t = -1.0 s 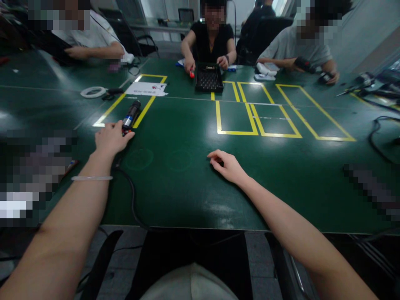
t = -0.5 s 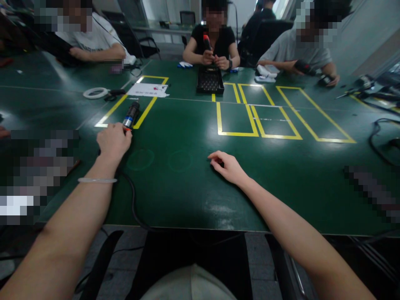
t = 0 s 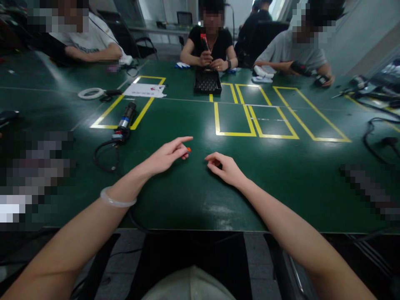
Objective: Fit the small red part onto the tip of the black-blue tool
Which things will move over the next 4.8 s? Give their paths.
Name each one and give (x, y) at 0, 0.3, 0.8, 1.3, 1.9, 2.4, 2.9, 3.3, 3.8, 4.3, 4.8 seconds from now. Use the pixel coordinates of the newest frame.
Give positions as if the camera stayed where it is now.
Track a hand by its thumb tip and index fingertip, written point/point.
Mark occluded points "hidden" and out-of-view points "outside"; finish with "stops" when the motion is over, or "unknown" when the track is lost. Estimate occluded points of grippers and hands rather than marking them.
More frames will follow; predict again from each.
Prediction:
black-blue corded electric screwdriver: (125, 122) (125, 122) (125, 122) (125, 122) (127, 119) (139, 123) (197, 141) (209, 145) (210, 145) (198, 142) (144, 123)
small red part: (188, 151) (200, 167) (203, 165) (202, 165) (202, 164) (203, 164) (207, 159) (208, 162) (204, 162) (191, 159) (140, 137)
left hand: (187, 149)/(192, 139) (201, 167)/(207, 151) (201, 173)/(202, 164) (201, 165)/(199, 169) (135, 131)/(117, 122) (149, 139)/(136, 132) (196, 161)/(191, 145) (206, 167)/(203, 149) (206, 167)/(203, 149) (192, 162)/(189, 145) (146, 138)/(136, 129)

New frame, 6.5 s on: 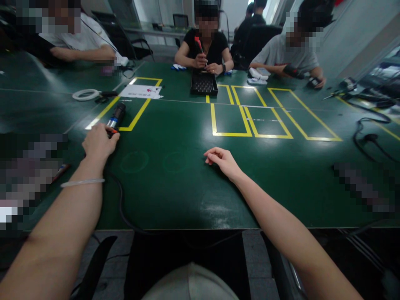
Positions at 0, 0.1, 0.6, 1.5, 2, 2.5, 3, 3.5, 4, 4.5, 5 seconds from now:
black-blue corded electric screwdriver: (114, 120) (115, 120) (114, 119) (114, 119) (114, 119) (127, 125) (187, 143) (199, 147) (199, 148) (195, 144) (141, 124)
small red part: (114, 132) (112, 130) (185, 151) (195, 162) (200, 162) (199, 161) (201, 161) (203, 163) (198, 163) (189, 160) (140, 139)
left hand: (121, 133)/(112, 131) (118, 131)/(112, 129) (184, 154)/(185, 148) (195, 165)/(194, 164) (139, 131)/(123, 116) (141, 142)/(130, 135) (190, 165)/(186, 148) (197, 169)/(197, 149) (200, 169)/(196, 150) (192, 164)/(189, 146) (145, 141)/(134, 130)
right hand: (206, 154)/(205, 156) (206, 154)/(205, 156) (202, 163)/(199, 158) (195, 168)/(197, 160) (200, 166)/(201, 161) (200, 165)/(201, 160) (202, 165)/(203, 161) (202, 167)/(203, 164) (202, 166)/(199, 165) (206, 162)/(201, 159) (206, 162)/(201, 160)

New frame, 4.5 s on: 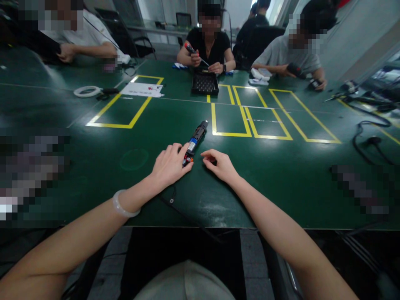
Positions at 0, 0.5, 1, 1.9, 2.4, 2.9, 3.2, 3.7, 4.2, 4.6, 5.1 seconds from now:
black-blue corded electric screwdriver: (194, 142) (141, 122) (121, 117) (118, 119) (118, 119) (118, 119) (118, 119) (121, 118) (121, 118) (134, 124) (181, 140)
small red part: (189, 159) (140, 136) (122, 131) (147, 126) (196, 166) (199, 162) (196, 160) (197, 160) (198, 159) (199, 160) (197, 162)
left hand: (191, 162)/(189, 144) (145, 139)/(134, 128) (127, 135)/(119, 127) (145, 125)/(148, 123) (195, 161)/(201, 155) (197, 164)/(199, 161) (197, 164)/(197, 161) (135, 133)/(114, 117) (128, 134)/(116, 127) (142, 141)/(132, 131) (184, 162)/(182, 144)
right hand: (205, 161)/(200, 158) (205, 161)/(200, 159) (204, 161)/(200, 160) (203, 162)/(199, 161) (195, 171)/(195, 167) (199, 159)/(201, 165) (198, 165)/(200, 161) (200, 163)/(201, 160) (200, 163)/(201, 160) (200, 164)/(201, 161) (198, 166)/(200, 163)

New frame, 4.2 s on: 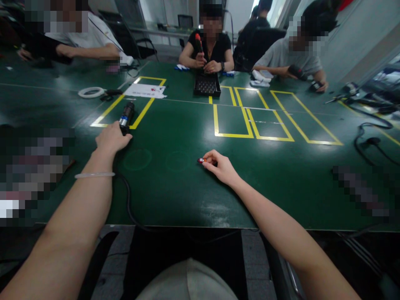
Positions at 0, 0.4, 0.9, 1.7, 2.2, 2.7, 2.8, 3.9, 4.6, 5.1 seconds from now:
black-blue corded electric screwdriver: (126, 119) (139, 125) (186, 141) (199, 148) (200, 149) (196, 145) (190, 143) (122, 119) stops
small red part: (201, 160) (201, 160) (200, 163) (200, 165) (198, 165) (193, 162) (186, 159) (124, 133) (194, 159) (199, 163)
left hand: (132, 134)/(120, 128) (145, 142)/(136, 131) (187, 163)/(185, 145) (199, 169)/(198, 150) (199, 169)/(199, 150) (194, 164)/(193, 147) (188, 161)/(187, 144) (131, 137)/(122, 131) (194, 160)/(200, 147) (196, 167)/(202, 159)

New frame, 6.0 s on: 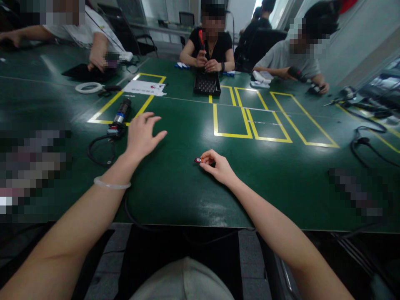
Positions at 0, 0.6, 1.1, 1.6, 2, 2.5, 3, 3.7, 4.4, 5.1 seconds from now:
black-blue corded electric screwdriver: (121, 118) (128, 119) (183, 139) (200, 145) (201, 144) (187, 135) (127, 116) (121, 117) stops
small red part: (198, 160) (199, 160) (200, 161) (204, 161) (200, 160) (184, 151) (130, 128) (166, 133) (201, 158) (205, 152)
left hand: (167, 133)/(161, 120) (139, 136)/(125, 127) (184, 160)/(181, 141) (198, 168)/(199, 147) (200, 166)/(198, 147) (185, 154)/(183, 137) (136, 131)/(123, 121) (164, 131)/(166, 134) (200, 162)/(204, 155) (158, 126)/(153, 115)
right hand: (201, 165)/(201, 161) (201, 165)/(201, 161) (201, 166)/(201, 162) (202, 166)/(205, 163) (204, 165)/(200, 163) (206, 163)/(201, 158) (206, 164)/(201, 159) (204, 164)/(200, 160) (203, 157)/(203, 162) (206, 155)/(207, 153)

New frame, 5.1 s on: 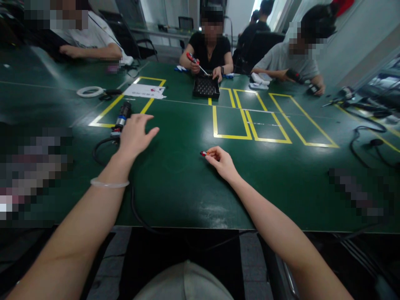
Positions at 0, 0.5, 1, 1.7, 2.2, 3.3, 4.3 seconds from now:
black-blue corded electric screwdriver: (122, 119) (123, 119) (168, 131) (200, 144) (199, 144) (136, 119) (130, 120)
small red part: (204, 153) (205, 153) (203, 155) (203, 159) (202, 160) (133, 131) (203, 157)
left hand: (158, 129)/(153, 118) (130, 135)/(121, 124) (174, 150)/(169, 133) (198, 169)/(200, 148) (201, 163)/(199, 146) (138, 133)/(130, 125) (201, 161)/(202, 157)
right hand: (206, 157)/(207, 154) (206, 156)/(208, 154) (204, 159)/(206, 156) (202, 163)/(204, 160) (207, 160)/(201, 160) (208, 162)/(202, 162) (203, 163)/(202, 158)

